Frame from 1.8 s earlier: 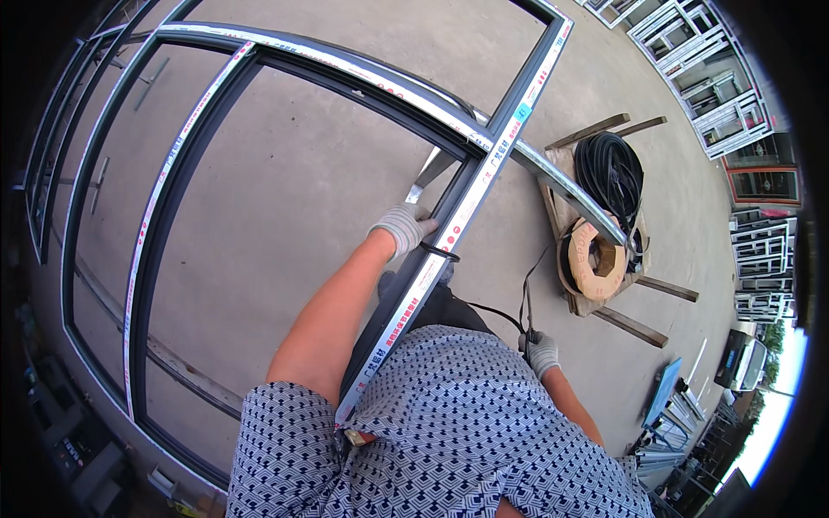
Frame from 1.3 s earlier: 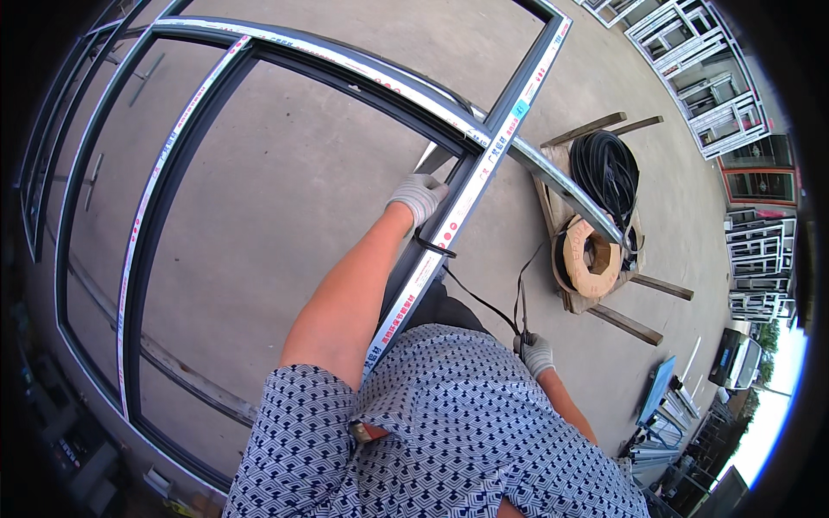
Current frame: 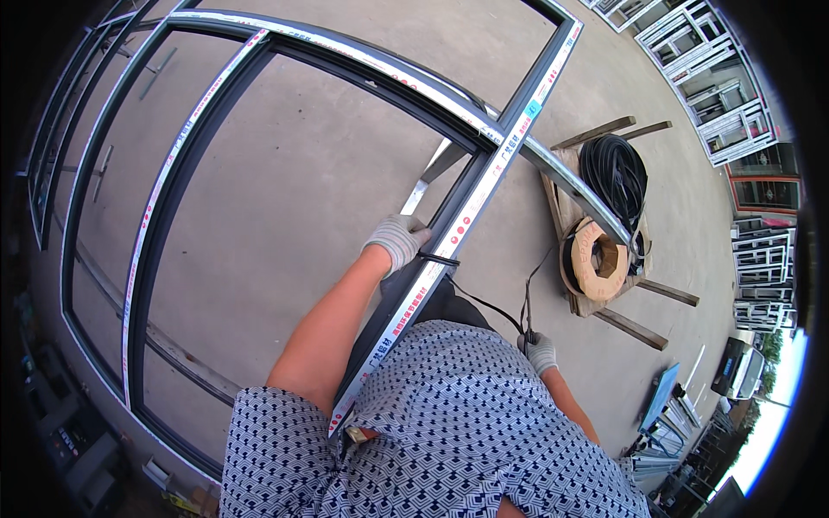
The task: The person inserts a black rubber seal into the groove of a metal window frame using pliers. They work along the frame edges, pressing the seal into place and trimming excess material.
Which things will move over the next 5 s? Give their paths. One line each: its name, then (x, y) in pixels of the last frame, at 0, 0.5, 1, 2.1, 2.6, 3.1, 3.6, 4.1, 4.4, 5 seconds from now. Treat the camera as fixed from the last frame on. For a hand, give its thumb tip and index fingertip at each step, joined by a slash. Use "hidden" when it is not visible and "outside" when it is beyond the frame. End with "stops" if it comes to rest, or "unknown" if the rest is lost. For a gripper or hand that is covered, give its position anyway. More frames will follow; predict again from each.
black rubber seal strip: (487, 303) (486, 300) (492, 310) (491, 298) (479, 300) (489, 294) (488, 296) (473, 307) (467, 279) (454, 270)
large black scissors: (528, 322) (528, 324) (529, 325) (532, 324) (523, 329) (528, 320) (527, 323) (525, 324) (525, 316) (531, 300)
left hand: (425, 235)/(418, 230) (418, 245)/(413, 242) (418, 252)/(411, 251) (433, 229)/(423, 227) (444, 188)/(434, 192) (417, 257)/(407, 257) (414, 257)/(404, 258) (401, 267)/(394, 268) (391, 246)/(384, 245) (382, 191)/(374, 193)
right hand: (520, 335)/(523, 341) (520, 334)/(522, 340) (520, 337)/(523, 342) (522, 335)/(524, 341) (515, 337)/(517, 343) (520, 330)/(522, 336) (519, 333)/(521, 339) (516, 334)/(519, 340) (517, 327)/(519, 333) (520, 314)/(524, 319)

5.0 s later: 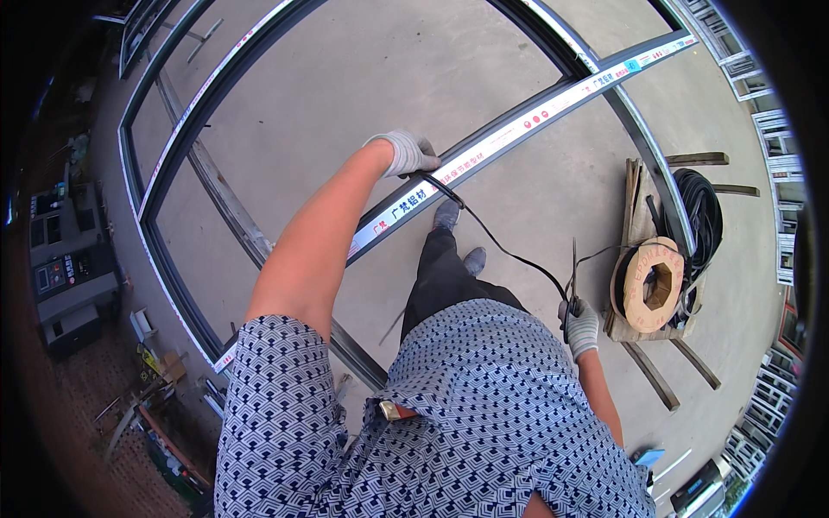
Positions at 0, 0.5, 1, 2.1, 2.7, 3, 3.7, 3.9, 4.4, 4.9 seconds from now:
black rubber seal strip: (503, 250) (492, 221) (480, 241) (457, 257) (463, 280) (478, 262) (470, 271) (406, 254) (416, 247) (344, 235)
large black scissors: (574, 287) (573, 284) (566, 295) (543, 302) (563, 328) (589, 335) (642, 344) (617, 325) (584, 352) (522, 325)
left hand: (436, 164)/(427, 165) (429, 147)/(419, 147) (430, 157)/(422, 157) (391, 146)/(390, 142) (388, 160)/(387, 154) (374, 154)/(375, 151) (368, 123)/(370, 129) (344, 115)/(349, 123) (341, 113)/(344, 122) (301, 116)/(308, 124)
right hand: (562, 301)/(564, 306) (562, 299)/(566, 301) (559, 311)/(564, 314) (536, 319)/(542, 322) (552, 346)/(556, 349) (572, 356)/(576, 359) (613, 363)/(614, 364) (580, 349)/(583, 354) (542, 372)/(544, 380) (481, 349)/(486, 359)

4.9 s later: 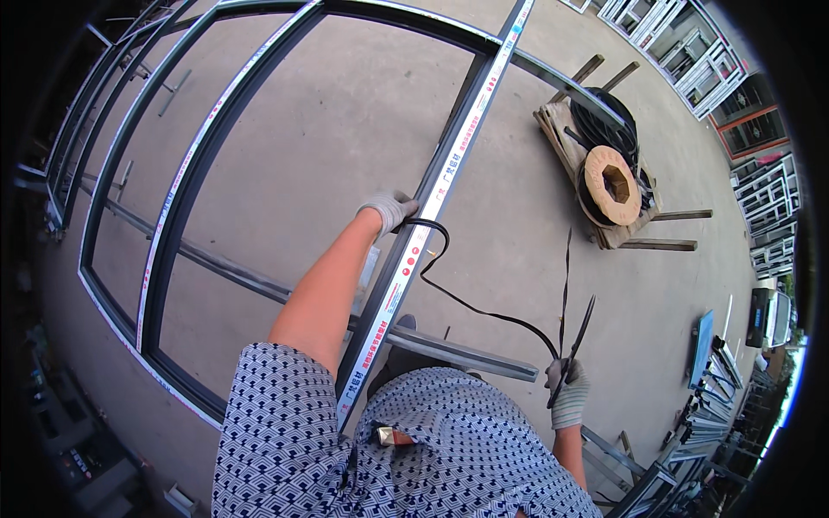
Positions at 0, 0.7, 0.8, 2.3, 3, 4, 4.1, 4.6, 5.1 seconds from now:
black rubber seal strip: (473, 308) (523, 327) (529, 337) (563, 181) (477, 71) (494, 173) (506, 196) (548, 246) (551, 252)
large black scissors: (574, 348) (598, 381) (603, 387) (637, 218) (559, 103) (556, 200) (565, 221) (607, 269) (612, 270)
left hand: (418, 205)/(412, 208) (441, 261)/(428, 257) (447, 269)/(433, 264) (483, 139)/(472, 146) (433, 36)/(429, 44) (440, 144)/(434, 150) (447, 166)/(440, 172) (477, 199)/(467, 204) (483, 209)/(470, 214)
right hand: (556, 362)/(556, 367) (579, 395)/(581, 399) (583, 401)/(585, 405) (624, 231)/(627, 237) (546, 113)/(550, 117) (545, 211)/(548, 214) (555, 232)/(557, 235) (598, 282)/(599, 286) (602, 282)/(604, 288)

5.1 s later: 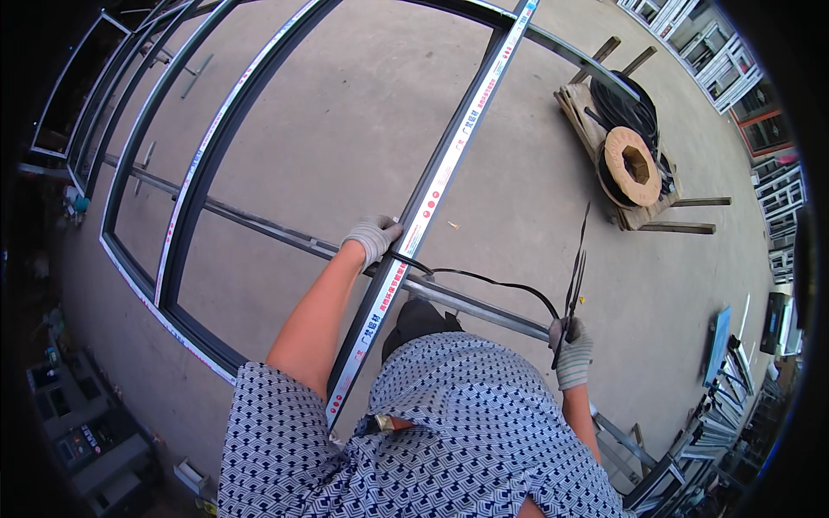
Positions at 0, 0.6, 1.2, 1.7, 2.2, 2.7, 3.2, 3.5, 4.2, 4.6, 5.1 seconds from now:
black rubber seal strip: (484, 278) (488, 277) (493, 270) (485, 271) (488, 256) (496, 260) (501, 241) (495, 282) (450, 303) (473, 300) (498, 312)
large black scissors: (573, 307) (579, 309) (608, 305) (603, 302) (546, 325) (518, 341) (501, 371) (500, 376) (502, 366) (542, 339) (561, 354)
left hand: (402, 226)/(395, 230) (403, 233)/(395, 234) (397, 244)/(391, 241) (391, 246)/(386, 240) (390, 230)/(388, 224) (410, 229)/(402, 223) (420, 220)/(406, 210) (417, 217)/(403, 205) (411, 194)/(406, 199) (457, 193)/(447, 200) (478, 216)/(468, 220)
right hand: (555, 321)/(557, 328) (561, 322)/(563, 328) (585, 317)/(584, 321) (579, 322)/(582, 323) (542, 342)/(550, 338) (510, 359)/(518, 356) (490, 387)/(495, 386) (489, 393)/(494, 393) (496, 383)/(504, 380) (534, 352)/(540, 352) (552, 367)/(556, 368)

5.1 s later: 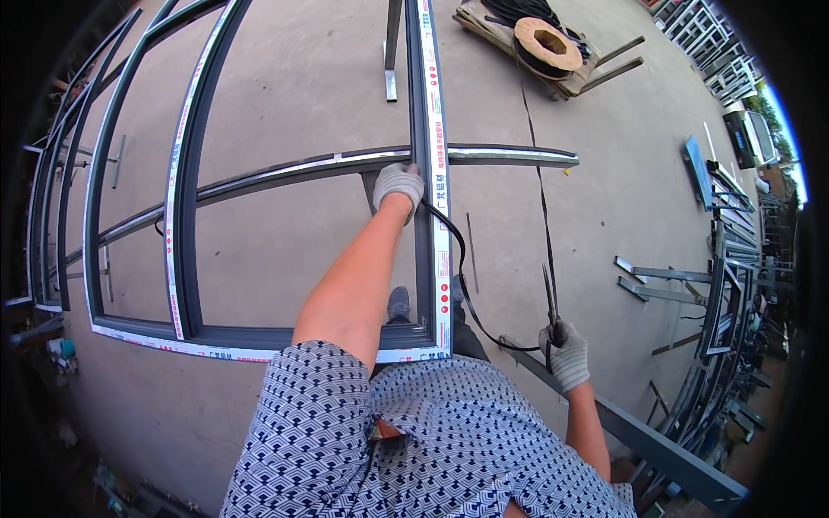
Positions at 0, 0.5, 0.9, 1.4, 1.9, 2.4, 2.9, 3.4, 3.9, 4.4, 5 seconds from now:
black rubber seal strip: (461, 275) (456, 280) (455, 281) (458, 291) (462, 296) (459, 303) (461, 311) (476, 322) (476, 343) (461, 335) (473, 334)
large black scissors: (553, 315) (537, 307) (537, 298) (536, 299) (537, 298) (540, 298) (541, 299) (555, 298) stops
left hand: (416, 166)/(408, 176) (405, 174)/(398, 179) (405, 179)/(400, 185) (407, 192)/(400, 196) (410, 202)/(405, 205) (418, 213)/(412, 217) (420, 223)/(412, 227) (436, 233)/(429, 236) (436, 254)/(430, 256) (426, 255)/(423, 259) (438, 278)/(433, 281)
right hand: (545, 333)/(550, 333) (525, 326)/(531, 325) (524, 315)/(528, 316) (523, 318)/(528, 320) (526, 315)/(531, 317) (527, 316)/(532, 319) (527, 316)/(532, 317) (542, 315)/(545, 317) (538, 314)/(540, 316) (527, 307)/(525, 310) (531, 307)/(530, 310)

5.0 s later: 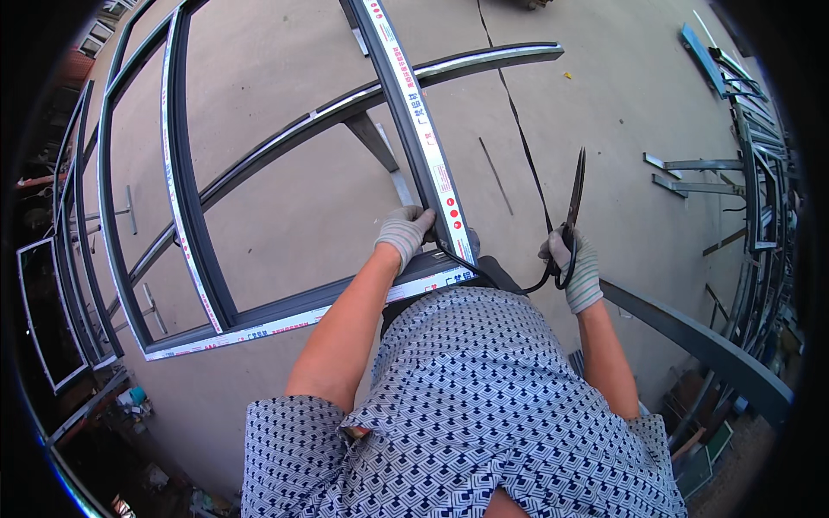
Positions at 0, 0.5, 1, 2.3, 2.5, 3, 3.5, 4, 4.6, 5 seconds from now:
black rubber seal strip: (484, 276) (500, 245) (492, 261) (435, 275) (456, 266) (468, 253) (471, 253) (474, 256) stops
large black scissors: (571, 220) (571, 221) (546, 234) (481, 218) (503, 212) (509, 213) stops
left hand: (433, 214)/(430, 220) (445, 209)/(436, 215) (454, 224)/(440, 225) (341, 111)/(341, 127) (400, 181)/(383, 186) (433, 223)/(421, 220) (437, 214)/(428, 214) (443, 222)/(428, 225) (465, 214)/(446, 224) (462, 217)/(448, 225)
right hand: (551, 234)/(551, 238) (551, 233)/(551, 238) (529, 249)/(531, 252) (471, 246)/(473, 248) (489, 239)/(493, 239) (498, 236)/(501, 237) (503, 236)/(506, 235) (502, 241)/(506, 239) (507, 238)/(512, 231) (512, 239)/(519, 232)

